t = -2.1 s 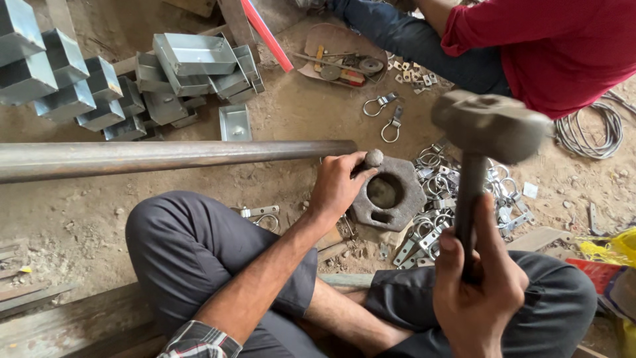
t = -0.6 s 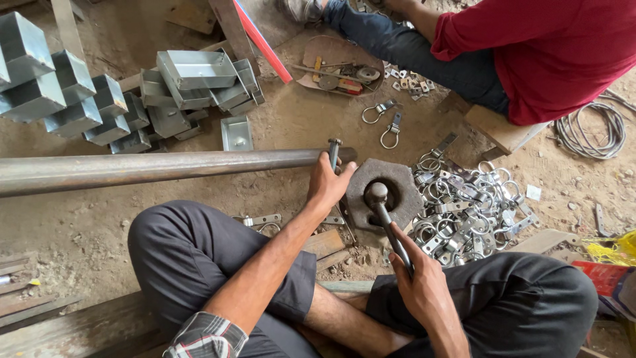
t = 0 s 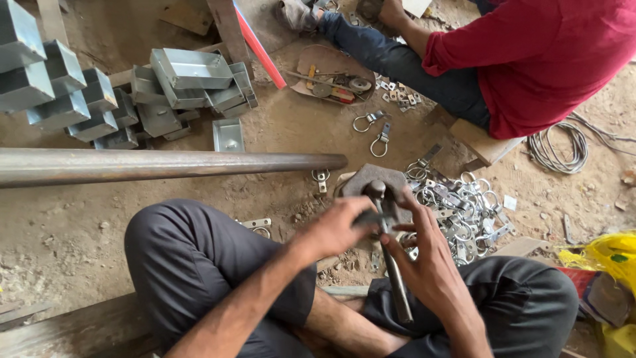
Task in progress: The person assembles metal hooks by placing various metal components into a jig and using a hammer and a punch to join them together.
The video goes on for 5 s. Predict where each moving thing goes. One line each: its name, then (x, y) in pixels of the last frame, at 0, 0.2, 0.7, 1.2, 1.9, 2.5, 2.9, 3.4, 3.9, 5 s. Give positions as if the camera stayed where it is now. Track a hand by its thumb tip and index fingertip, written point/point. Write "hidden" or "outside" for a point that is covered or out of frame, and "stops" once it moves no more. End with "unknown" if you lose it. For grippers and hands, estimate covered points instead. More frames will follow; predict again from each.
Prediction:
steel chisel punch: (366, 219) (378, 236) (370, 195) stops
left hand: (378, 224)/(376, 217) (382, 242)/(375, 223) (339, 233)/(340, 221) (353, 246)/(346, 242) (357, 244)/(349, 236) (360, 238)/(351, 245) (358, 245)/(351, 243) (362, 240)/(351, 241) (356, 245)/(349, 220) (358, 241)/(350, 240)
right hand: (386, 240)/(405, 193) (374, 244)/(386, 235) (373, 198)/(367, 178) (368, 197)/(365, 182) (370, 200)/(363, 182) (369, 202)/(366, 185) (368, 199)/(364, 179) (363, 196)/(358, 178) (365, 200)/(361, 180) (368, 201)/(363, 184)

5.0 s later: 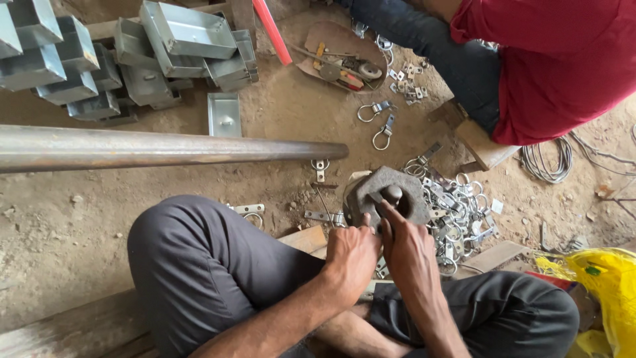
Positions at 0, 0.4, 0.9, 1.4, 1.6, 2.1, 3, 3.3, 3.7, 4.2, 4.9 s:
steel chisel punch: (381, 208) (382, 200) (377, 201) (379, 207) (380, 201) (379, 210) (386, 224) (407, 231) (385, 206) (342, 173) (348, 173)
left hand: (360, 252)/(353, 251) (363, 254)/(353, 253) (356, 251)/(345, 249) (355, 252)/(348, 250) (355, 253)/(348, 250) (357, 252)/(350, 248) (356, 216)/(357, 211) (393, 231)/(405, 220) (389, 218)/(389, 207) (349, 182)/(341, 173) (355, 174)/(351, 175)
right hand: (385, 217)/(381, 197) (383, 205)/(380, 186) (383, 209)/(377, 191) (384, 216)/(379, 198) (384, 206)/(378, 188) (384, 219)/(377, 195) (399, 234)/(397, 219) (399, 240)/(415, 226) (439, 252)/(467, 216) outside outside

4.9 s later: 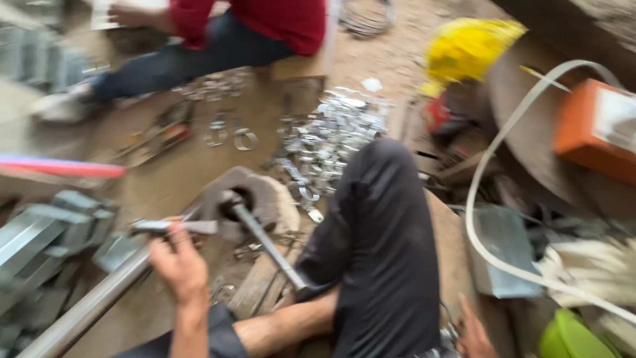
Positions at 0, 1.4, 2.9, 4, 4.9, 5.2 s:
ball-peen hammer: (261, 239) (261, 239) (271, 246) (268, 218) (260, 226) (259, 224)
steel chisel punch: (173, 228) (175, 243) (160, 256) (177, 255) (188, 250) (197, 242)
metal strap hook with ring: hidden (242, 233) (195, 222) (215, 219) (220, 218) (231, 216)
left hand: (177, 224)/(183, 223) (208, 243)/(202, 237) (178, 235)/(179, 251) (189, 240)/(198, 242) (207, 242)/(206, 245) (216, 238)/(213, 240)
right hand: (428, 326)/(415, 283) (263, 222)/(223, 208) (268, 273)/(270, 233) (271, 243)/(260, 207) (249, 255)/(258, 206) (253, 252)/(253, 208)

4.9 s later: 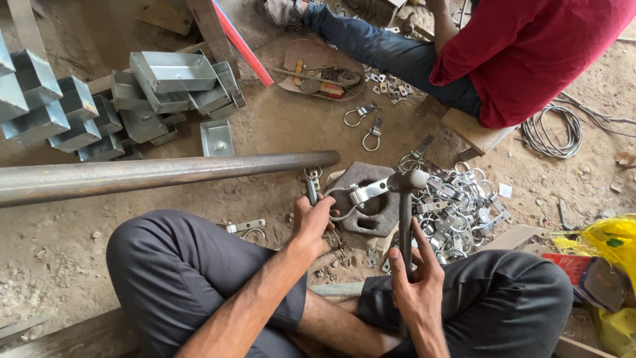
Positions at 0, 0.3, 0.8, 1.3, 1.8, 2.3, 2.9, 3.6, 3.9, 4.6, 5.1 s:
ball-peen hammer: (405, 234) (401, 228) (404, 223) (413, 232) (402, 233) (388, 233) (374, 218) (380, 214) (387, 216) (392, 220) (398, 228)
steel chisel punch: (313, 195) (320, 195) (319, 199) (305, 189) (280, 179) (273, 178) (269, 181) (349, 188) (347, 188) (350, 158) (351, 160)
metal strap hook with ring: (359, 195) (365, 198) (372, 197) (378, 195) (350, 178) (331, 179) (322, 180) (314, 182) stops
left hand: (331, 202)/(328, 204) (336, 205)/(332, 204) (337, 206)/(330, 204) (335, 195)/(318, 192) (307, 173)/(295, 179) (301, 170)/(289, 177) (292, 180)/(282, 181) (344, 205)/(343, 170) (348, 196)/(347, 171) (365, 160)/(365, 157) (365, 165)/(361, 158)
right hand: (391, 250)/(417, 219) (386, 248)/(410, 216) (390, 248)/(406, 218) (398, 252)/(416, 222) (391, 254)/(411, 223) (382, 252)/(397, 220) (369, 238)/(380, 206) (375, 234)/(386, 201) (379, 235)/(391, 201) (380, 235)/(394, 201) (387, 242)/(403, 213)

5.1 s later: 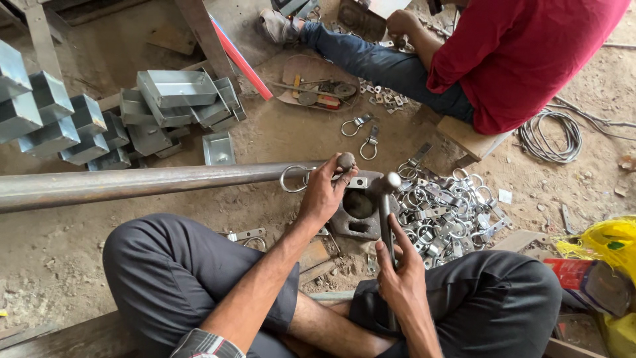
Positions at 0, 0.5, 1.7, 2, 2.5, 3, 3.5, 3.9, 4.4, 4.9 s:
ball-peen hammer: (386, 229) (381, 229) (383, 216) (383, 215) (390, 213) (390, 196) (381, 194) (413, 170) (395, 206) (382, 210)
right hand: (378, 244)/(394, 216) (374, 245)/(388, 212) (375, 232)/(386, 196) (374, 232)/(385, 197) (383, 229)/(397, 202) (384, 215)/(389, 204) (375, 213)/(375, 214) (406, 202)/(399, 211) (394, 228)/(393, 241) (378, 224)/(387, 236)

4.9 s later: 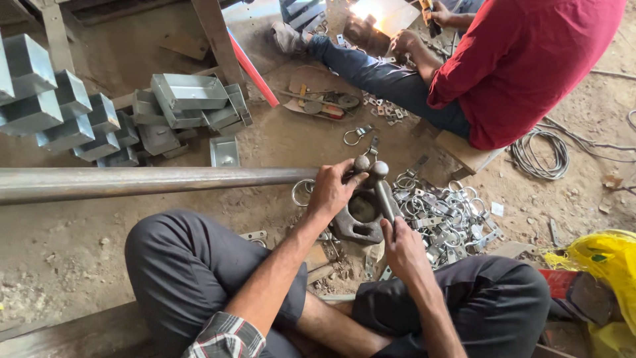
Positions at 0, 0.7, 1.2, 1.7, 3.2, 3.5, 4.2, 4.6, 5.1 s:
ball-peen hammer: (388, 207) (385, 207) (384, 206) (381, 208) (377, 210) (378, 210) (377, 210) (381, 209) (399, 195)
steel chisel punch: (357, 169) (339, 167) (341, 170) (342, 169) (334, 159) (337, 160) (340, 159) (345, 164) (352, 167)
left hand: (366, 173)/(361, 160) (356, 170)/(354, 167) (360, 172)/(357, 168) (359, 173)/(356, 168) (350, 162)/(351, 159) (354, 162)/(353, 162) (357, 162)/(354, 162) (358, 165)/(358, 165) (363, 168)/(359, 164)
right hand: (383, 220)/(391, 232) (382, 223)/(388, 231) (381, 221)/(387, 230) (378, 223)/(384, 232) (375, 228)/(382, 236) (375, 228)/(382, 235) (375, 228)/(382, 233) (378, 225)/(384, 234) (394, 213)/(394, 228)

